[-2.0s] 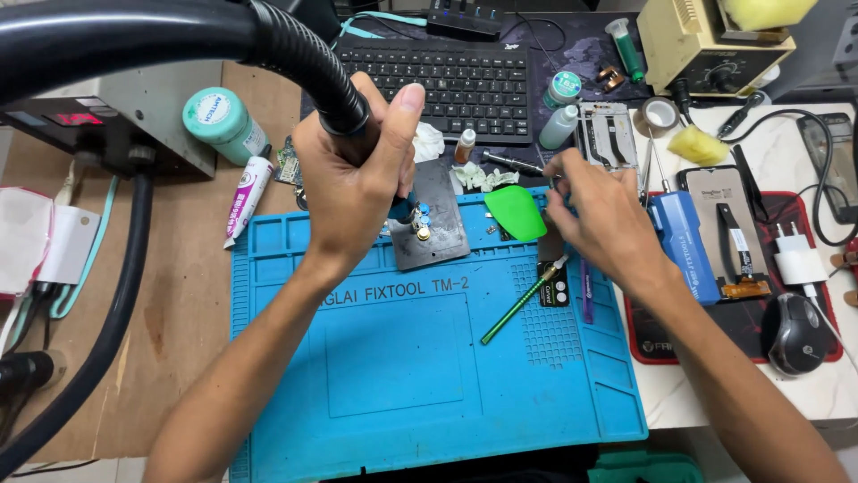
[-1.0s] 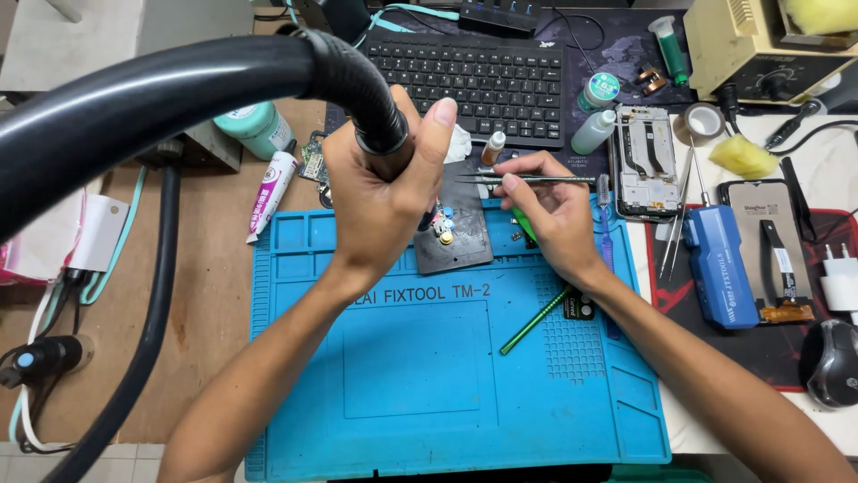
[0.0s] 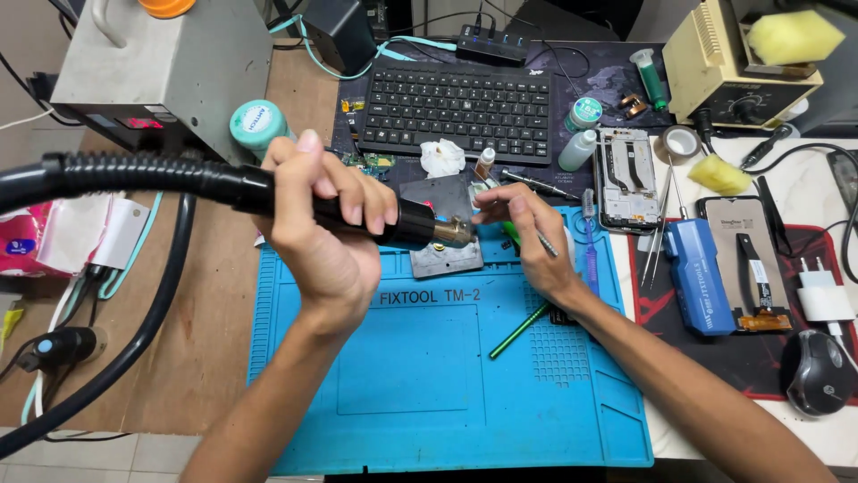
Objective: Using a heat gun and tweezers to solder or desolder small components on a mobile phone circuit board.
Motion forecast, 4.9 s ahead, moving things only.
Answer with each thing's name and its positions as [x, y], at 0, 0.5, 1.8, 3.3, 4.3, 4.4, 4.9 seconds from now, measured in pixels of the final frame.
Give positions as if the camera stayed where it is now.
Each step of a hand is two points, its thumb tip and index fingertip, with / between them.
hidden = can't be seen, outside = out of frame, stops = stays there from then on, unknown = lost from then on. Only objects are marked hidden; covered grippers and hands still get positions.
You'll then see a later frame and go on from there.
black hot air gun with hose: [342, 215] [334, 216] [354, 207] [359, 204] [327, 202] [317, 203] [369, 224]
left hand: [314, 144]/[318, 197] [302, 167]/[310, 213] [343, 154]/[349, 202] [349, 145]/[350, 200] [300, 144]/[306, 194] [301, 146]/[308, 198] [356, 170]/[353, 216]
right hand: [513, 201]/[479, 199] [490, 215]/[483, 242] [489, 209]/[481, 233] [491, 207]/[482, 226] [490, 212]/[486, 238] [495, 211]/[489, 234] [518, 209]/[487, 205]

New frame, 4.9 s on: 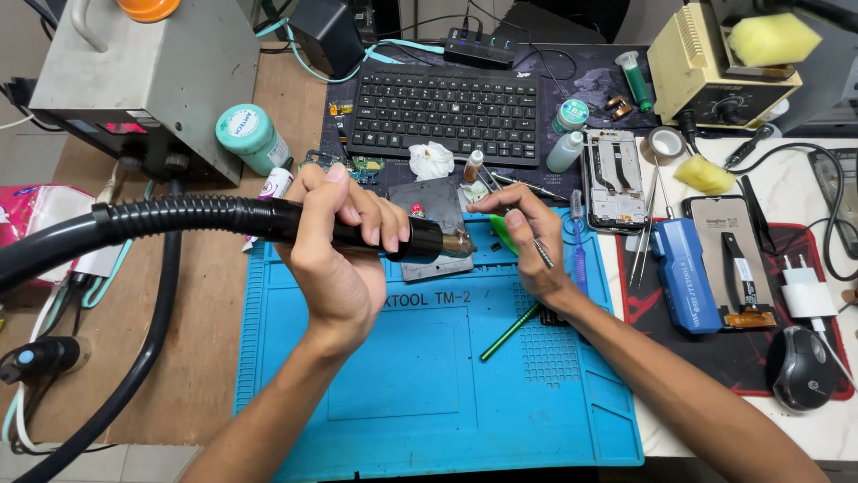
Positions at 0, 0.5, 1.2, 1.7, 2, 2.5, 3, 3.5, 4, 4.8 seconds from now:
black hot air gun with hose: [359, 231] [356, 240] [326, 214] [310, 232] [285, 231] [269, 236] [270, 247] [299, 259] [271, 244] [262, 246]
slim metal tweezer tool: [524, 225] [521, 228] [530, 225] [503, 218] [514, 230] [512, 244] [511, 244] [511, 205] [519, 232] [520, 250]
left hand: [346, 177]/[343, 223] [359, 190]/[358, 238] [299, 164]/[311, 208] [268, 177]/[284, 225] [238, 176]/[255, 226] [222, 181]/[240, 231] [219, 194]/[237, 240] [253, 202]/[265, 250] [227, 191]/[244, 238] [207, 196]/[226, 241]
right hand: [510, 213]/[479, 209] [507, 221]/[480, 211] [515, 209]/[488, 206] [494, 189]/[457, 197] [506, 201]/[468, 201] [511, 215]/[464, 214] [511, 215]/[468, 218] [517, 178]/[473, 183] [515, 201]/[478, 214] [488, 214]/[473, 234]

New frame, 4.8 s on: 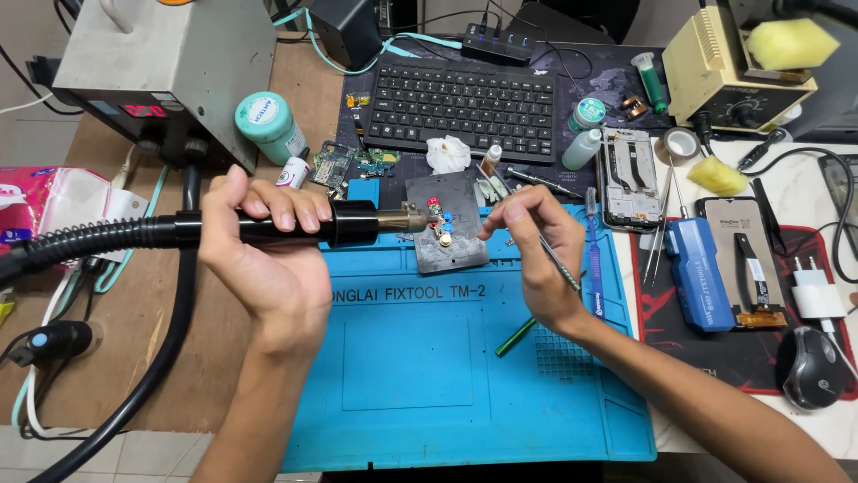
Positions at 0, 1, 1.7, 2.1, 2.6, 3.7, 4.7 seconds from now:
black hot air gun with hose: [288, 225] [325, 242] [321, 245] [320, 243] [272, 219] [312, 243] [335, 248]
slim metal tweezer tool: [542, 237] [543, 219] [548, 220] [521, 222] [527, 251] [524, 222] [542, 199]
left hand: [236, 173]/[253, 219] [287, 188]/[296, 233] [279, 191]/[290, 236] [273, 189]/[286, 237] [220, 167]/[242, 215] [266, 188]/[277, 236] [302, 195]/[310, 240]
right hand: [511, 201]/[493, 222] [514, 182]/[495, 202] [519, 183]/[501, 205] [491, 196]/[480, 214] [488, 227]/[479, 244] [488, 194]/[478, 214] [511, 169]/[495, 189]

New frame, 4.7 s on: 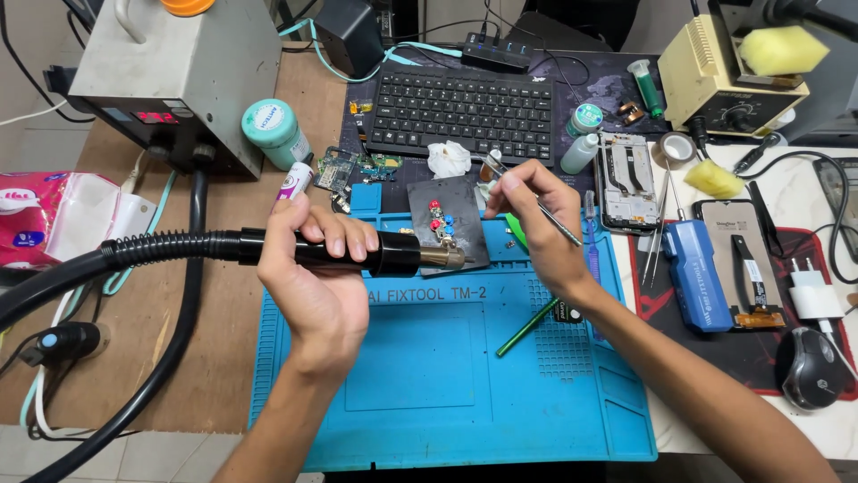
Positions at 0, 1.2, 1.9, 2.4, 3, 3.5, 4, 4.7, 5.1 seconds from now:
black hot air gun with hose: [335, 252] [331, 255] [294, 228] [329, 254] [304, 237] [341, 261] [297, 227] [350, 202] [367, 187]
slim metal tweezer tool: [538, 204] [532, 208] [520, 248] [546, 205] [530, 241] [538, 218] [523, 239] [541, 221] [538, 224]
left hand: [303, 200]/[311, 244] [298, 201]/[303, 247] [244, 175]/[261, 222] [295, 201]/[304, 246] [259, 186]/[272, 233] [308, 207]/[314, 253] [252, 171]/[269, 219] [375, 152]/[376, 202] [402, 142]/[401, 194]
right hand: [507, 174]/[492, 195] [496, 180]/[485, 200] [476, 224]/[469, 242] [511, 174]/[497, 194] [488, 220]/[479, 239] [506, 187]/[492, 208] [492, 211]/[479, 232] [514, 197]/[506, 188] [506, 203]/[505, 190]

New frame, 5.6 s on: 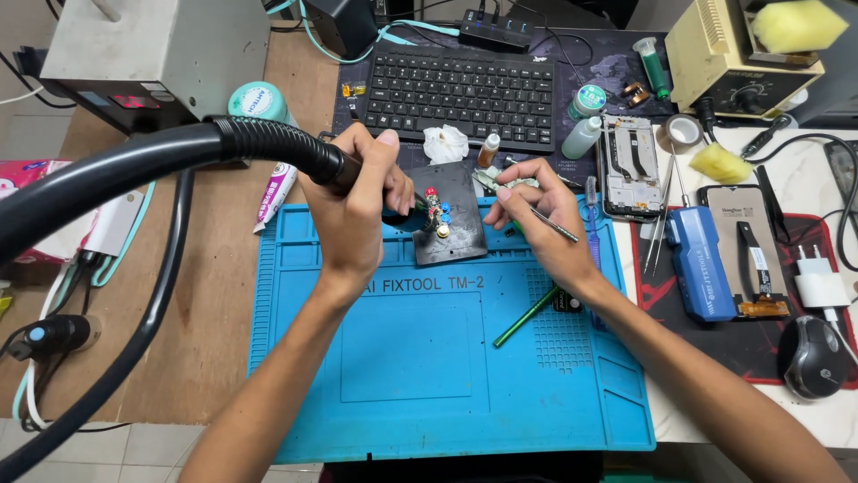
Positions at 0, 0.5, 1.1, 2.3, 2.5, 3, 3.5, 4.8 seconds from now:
black hot air gun with hose: [354, 176] [348, 181] [365, 179] [373, 188] [369, 183] [366, 186] [370, 186] [376, 186]
left hand: [393, 131]/[394, 188] [379, 126]/[383, 186] [402, 127]/[402, 188] [412, 141]/[410, 202] [407, 132]/[407, 194] [408, 136]/[409, 196] [412, 141]/[407, 203] [412, 132]/[413, 192]

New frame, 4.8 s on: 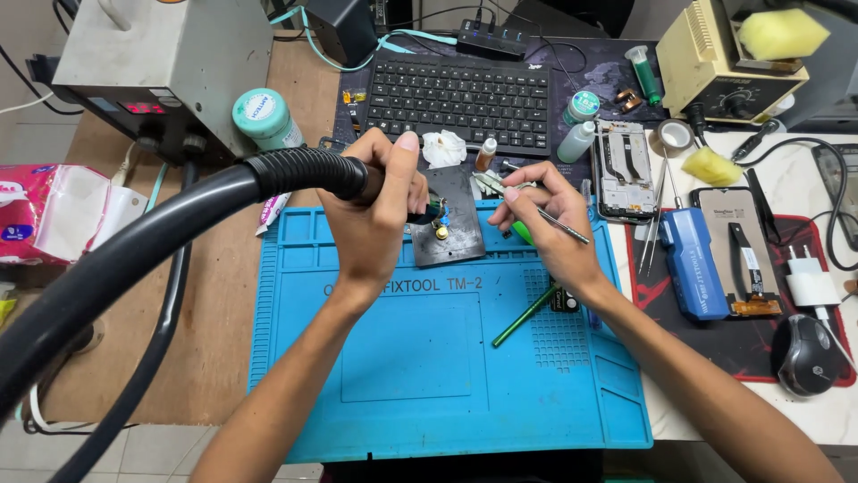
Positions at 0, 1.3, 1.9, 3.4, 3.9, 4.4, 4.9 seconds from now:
black hot air gun with hose: [378, 186] [350, 189] [123, 149] outside [60, 121] [78, 99] [82, 108]
slim metal tweezer tool: [540, 212] [552, 216] [449, 242] [261, 341] [303, 319] [309, 322] [299, 268]
left hand: [412, 135]/[414, 193] [358, 124]/[372, 184] outside/[64, 143] outside [22, 156]/[55, 144] [31, 134]/[91, 124] [58, 167]/[120, 154]
right hand: [508, 191]/[502, 181] [529, 183]/[511, 189] [431, 243]/[418, 272] [272, 326]/[262, 325] [325, 319]/[317, 302] [315, 326]/[321, 304] [301, 279]/[297, 265]

